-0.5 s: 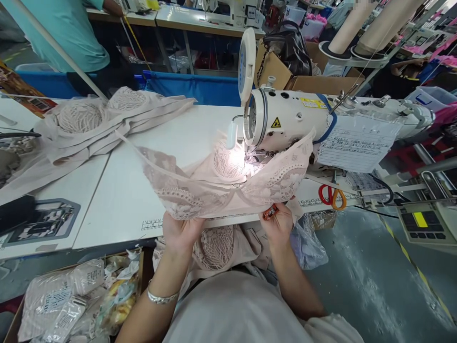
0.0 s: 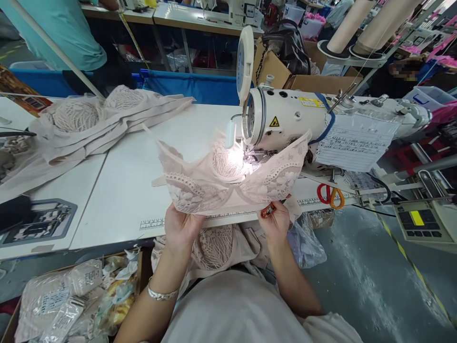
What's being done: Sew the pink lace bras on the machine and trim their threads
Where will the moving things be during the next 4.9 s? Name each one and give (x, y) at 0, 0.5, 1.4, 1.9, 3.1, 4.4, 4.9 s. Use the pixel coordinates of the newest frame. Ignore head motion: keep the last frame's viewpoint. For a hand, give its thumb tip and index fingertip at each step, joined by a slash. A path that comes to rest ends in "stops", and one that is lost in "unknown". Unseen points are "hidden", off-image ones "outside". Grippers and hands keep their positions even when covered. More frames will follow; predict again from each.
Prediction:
pink lace bra: (230, 193) (230, 194) (230, 194) (230, 200) (215, 208) stops
thread snips: (267, 211) (267, 210) (267, 211) (264, 224) (236, 216) (234, 213) (236, 212)
left hand: (185, 189)/(190, 168) (187, 190)/(194, 171) (186, 189)/(193, 171) (171, 198)/(182, 182) (194, 213)/(207, 202) (190, 213)/(203, 198) (192, 213)/(203, 198)
right hand: (267, 192)/(283, 194) (270, 191)/(285, 195) (272, 193)/(286, 195) (267, 206)/(279, 214) (240, 202)/(223, 198) (240, 202)/(224, 194) (241, 201)/(223, 193)

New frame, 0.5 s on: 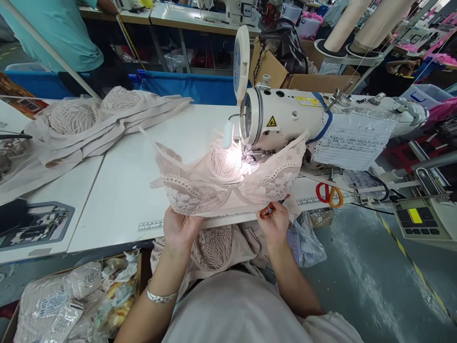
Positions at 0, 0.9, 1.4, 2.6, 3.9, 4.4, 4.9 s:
pink lace bra: (228, 194) (228, 195) (229, 201) (214, 209) stops
thread snips: (266, 211) (265, 211) (263, 224) (235, 216) (233, 214) stops
left hand: (185, 191)/(192, 172) (184, 191)/(191, 172) (169, 200)/(180, 183) (192, 215)/(206, 203) (189, 214)/(202, 199) stops
right hand: (269, 191)/(284, 195) (271, 193)/(284, 195) (266, 207)/(278, 214) (238, 203)/(222, 199) (239, 202)/(223, 194) stops

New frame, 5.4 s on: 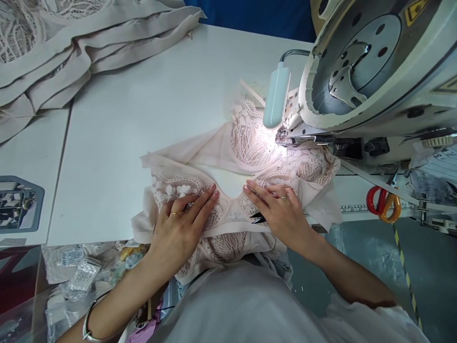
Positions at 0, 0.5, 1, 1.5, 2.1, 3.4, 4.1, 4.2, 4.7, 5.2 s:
pink lace bra: (231, 209) (231, 209) (231, 209) (230, 211) (265, 292) (276, 281) (277, 267) (277, 274) (276, 265) (275, 258)
thread snips: (259, 218) (259, 218) (259, 217) (255, 221) (316, 309) (302, 278) (306, 264) (325, 276) (347, 276) (334, 260)
left hand: (200, 213)/(215, 194) (200, 212)/(215, 193) (201, 213)/(215, 193) (208, 223)/(220, 211) (251, 284)/(263, 263) (270, 275)/(272, 280) (257, 279)/(259, 282) (254, 275)/(250, 277) (240, 251)/(242, 254) (238, 245)/(241, 245)
right hand: (270, 201)/(245, 188) (270, 201)/(246, 187) (269, 202)/(245, 188) (257, 202)/(241, 195) (284, 297)/(305, 314) (292, 262)/(286, 267) (303, 245)/(289, 242) (306, 264)/(297, 265) (319, 259)/(326, 268) (313, 246)/(312, 243)

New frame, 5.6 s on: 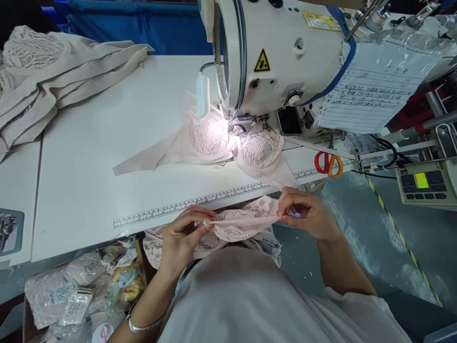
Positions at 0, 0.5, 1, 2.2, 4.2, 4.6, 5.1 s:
pink lace bra: (241, 223) (253, 226) (253, 226) (260, 222) (203, 235) (218, 232) (208, 223)
thread snips: (295, 212) (278, 220) (277, 218) (289, 199) (235, 219) (249, 213) (258, 136)
left hand: (210, 221)/(211, 222) (253, 222)/(248, 232) (251, 221)/(246, 230) (261, 213)/(259, 219) unknown
right hand: (276, 215)/(281, 219) (255, 223)/(261, 213) (260, 223)/(265, 221) (275, 199)/(271, 211) (239, 215)/(233, 215) (251, 212)/(252, 215) (253, 137)/(252, 133)

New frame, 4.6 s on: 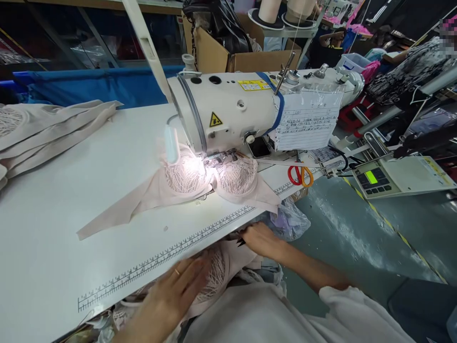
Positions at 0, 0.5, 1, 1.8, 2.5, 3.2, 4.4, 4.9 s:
pink lace bra: (211, 274) (198, 270) stops
pink lace bra: (211, 178) (209, 178) (205, 177) (203, 177) (200, 178) (205, 180) (203, 178) (196, 180)
thread snips: (241, 241) (233, 165) (230, 171) (226, 180) (224, 173) (226, 180) (228, 182) (223, 183)
left hand: (191, 275)/(209, 263) (201, 190)/(211, 187) (196, 187)/(207, 181) (187, 177)/(201, 177) (188, 174)/(201, 172) (208, 188)/(208, 175) (203, 184)/(209, 186) (200, 177)/(206, 178)
right hand: (243, 239)/(245, 242) (229, 167)/(228, 162) unknown

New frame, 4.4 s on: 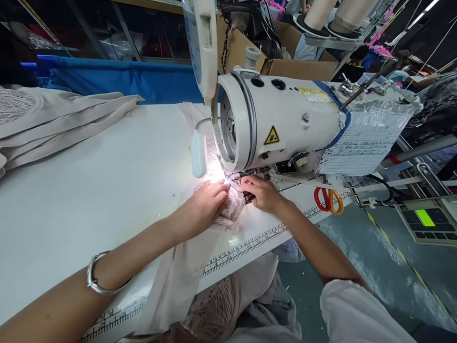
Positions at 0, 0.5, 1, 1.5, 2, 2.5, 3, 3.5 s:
pink lace bra: (225, 193) (218, 195) (214, 192) (216, 184) (214, 181) (210, 178) (209, 177) (204, 178)
left hand: (225, 200)/(229, 202) (221, 191)/(225, 191) (223, 202)/(235, 195) (227, 199)/(231, 197) (221, 195)/(226, 196) (224, 197)/(222, 193) (225, 199)/(227, 189) (219, 198)/(233, 193)
right hand: (248, 189)/(238, 193) (245, 189)/(230, 193) (247, 188)/(230, 189) (239, 195)/(233, 196) (241, 193)/(230, 194) (242, 191)/(232, 195) (244, 188)/(231, 189) (245, 189)/(235, 192)

